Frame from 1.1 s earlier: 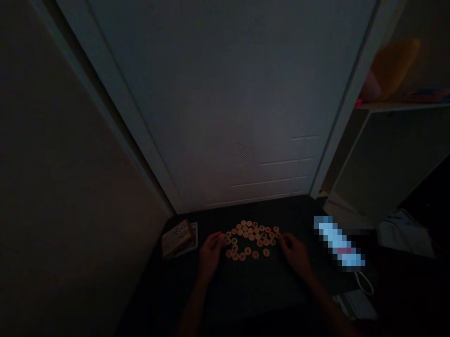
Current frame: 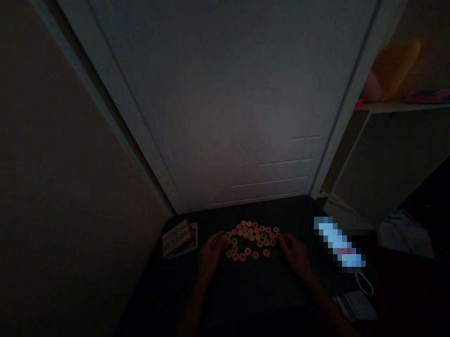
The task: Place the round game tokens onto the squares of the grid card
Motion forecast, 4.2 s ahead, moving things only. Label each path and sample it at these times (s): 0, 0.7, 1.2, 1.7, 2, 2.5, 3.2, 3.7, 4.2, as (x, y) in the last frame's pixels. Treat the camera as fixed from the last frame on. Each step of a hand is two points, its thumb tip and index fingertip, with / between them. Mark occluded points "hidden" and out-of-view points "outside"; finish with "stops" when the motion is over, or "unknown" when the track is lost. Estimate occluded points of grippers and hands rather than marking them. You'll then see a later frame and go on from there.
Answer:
round wooden token with black character: hidden (223, 236) (222, 235) (224, 237) (220, 248) stops
round wooden token with black character: (257, 237) (257, 237) (257, 237) (257, 237) (257, 237) (257, 237) (258, 236) (258, 235) (266, 229)
left hand: (224, 237)/(223, 233) (224, 238)/(222, 232) (224, 238)/(222, 231) (227, 240)/(224, 234) (225, 251)/(222, 245) (224, 253)/(223, 247) (220, 254)/(221, 248) stops
right hand: (280, 237)/(279, 240) (280, 237)/(279, 240) (280, 237)/(279, 240) (280, 237)/(279, 240) (281, 237)/(279, 240) (281, 237)/(279, 240) (259, 238)/(259, 236) (258, 239)/(257, 237) (268, 230)/(265, 225)

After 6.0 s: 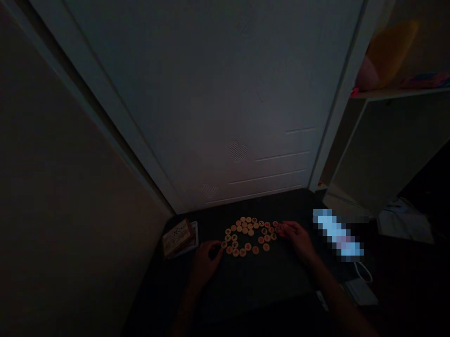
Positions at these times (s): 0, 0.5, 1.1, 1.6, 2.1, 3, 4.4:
round wooden token with black character: (284, 226) (284, 225) (284, 224) (285, 229) (281, 235) (280, 236) hidden
right hand: (284, 227)/(283, 224) (286, 226)/(283, 222) (283, 227)/(284, 220) (285, 232)/(284, 224) (283, 241)/(280, 230) (282, 241)/(279, 231) (260, 241)/(257, 236)

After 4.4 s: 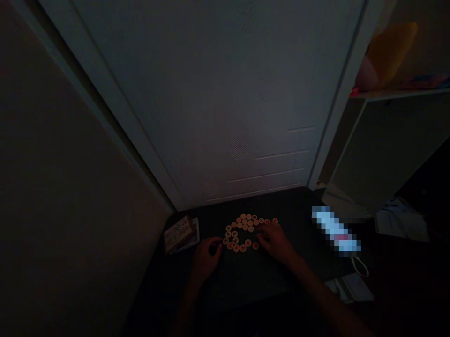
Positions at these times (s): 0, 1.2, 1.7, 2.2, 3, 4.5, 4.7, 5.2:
round wooden token with black character: (251, 229) (282, 220) (289, 225) (288, 225) (289, 222) (290, 224) (288, 224) (283, 229)
right hand: (261, 236)/(258, 232) (283, 221)/(280, 217) (288, 225)/(285, 221) (287, 225)/(285, 223) (289, 223)/(287, 221) (293, 222)/(288, 230) (288, 223)/(286, 229) (281, 230)/(280, 232)

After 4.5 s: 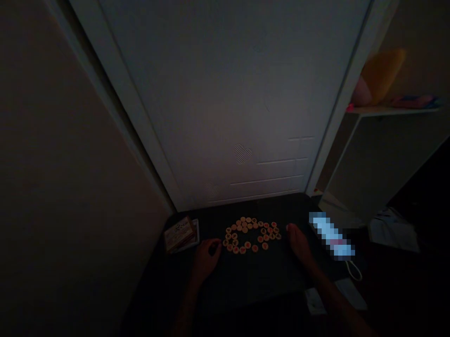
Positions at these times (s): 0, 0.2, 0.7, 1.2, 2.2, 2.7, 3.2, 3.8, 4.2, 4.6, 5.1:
round wooden token with black character: (288, 227) (286, 228) (281, 233) (274, 238) (275, 237) (277, 236) stops
round wooden token with red character: (245, 230) (245, 230) (245, 230) (245, 230) (245, 230) (245, 230) (245, 230) (245, 230) (246, 231) (248, 228) (228, 223)
left hand: (220, 246)/(221, 242) (220, 245)/(221, 242) (220, 245)/(221, 242) (220, 245)/(220, 243) (218, 244)/(219, 243) (218, 245)/(219, 243) (218, 244)/(218, 243) (245, 231)/(246, 228) (247, 234)/(248, 232) (248, 231)/(250, 224) (232, 221)/(231, 219)
right hand: (291, 226)/(286, 234) (286, 227)/(284, 232) (280, 233)/(278, 236) (274, 240)/(272, 241) (275, 240)/(273, 241) (271, 243)/(270, 245) (276, 240)/(275, 243) stops

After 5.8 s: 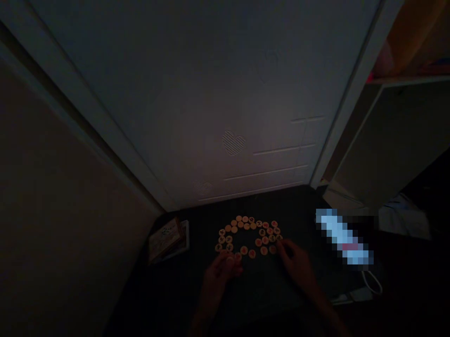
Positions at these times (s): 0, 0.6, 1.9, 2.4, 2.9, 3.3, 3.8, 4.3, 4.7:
round wooden token with red character: (231, 258) (230, 260) (229, 260) (218, 263) (217, 262) stops
left hand: (233, 258)/(234, 257) (232, 259)/(236, 260) (231, 260)/(233, 253) (221, 264)/(220, 257) (219, 265)/(218, 258) stops
right hand: (278, 245)/(275, 246) (278, 245)/(275, 247) (278, 245)/(276, 248) (278, 245)/(276, 247) (279, 245)/(276, 247) (279, 245)/(276, 248) (268, 240)/(265, 238) (253, 234)/(250, 233) (252, 234)/(250, 234)

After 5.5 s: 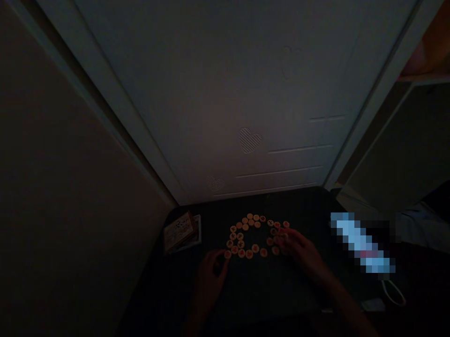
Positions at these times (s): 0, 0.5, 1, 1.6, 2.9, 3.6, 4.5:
round wooden token: (284, 236) (297, 247) (298, 247) (300, 246) (299, 245) (299, 244) (297, 247)
right hand: (288, 238)/(282, 232) (295, 247)/(292, 243) (297, 244)/(291, 243) (301, 245)/(296, 243) (301, 244)/(293, 239) (304, 240)/(298, 239) (298, 245)/(298, 245)

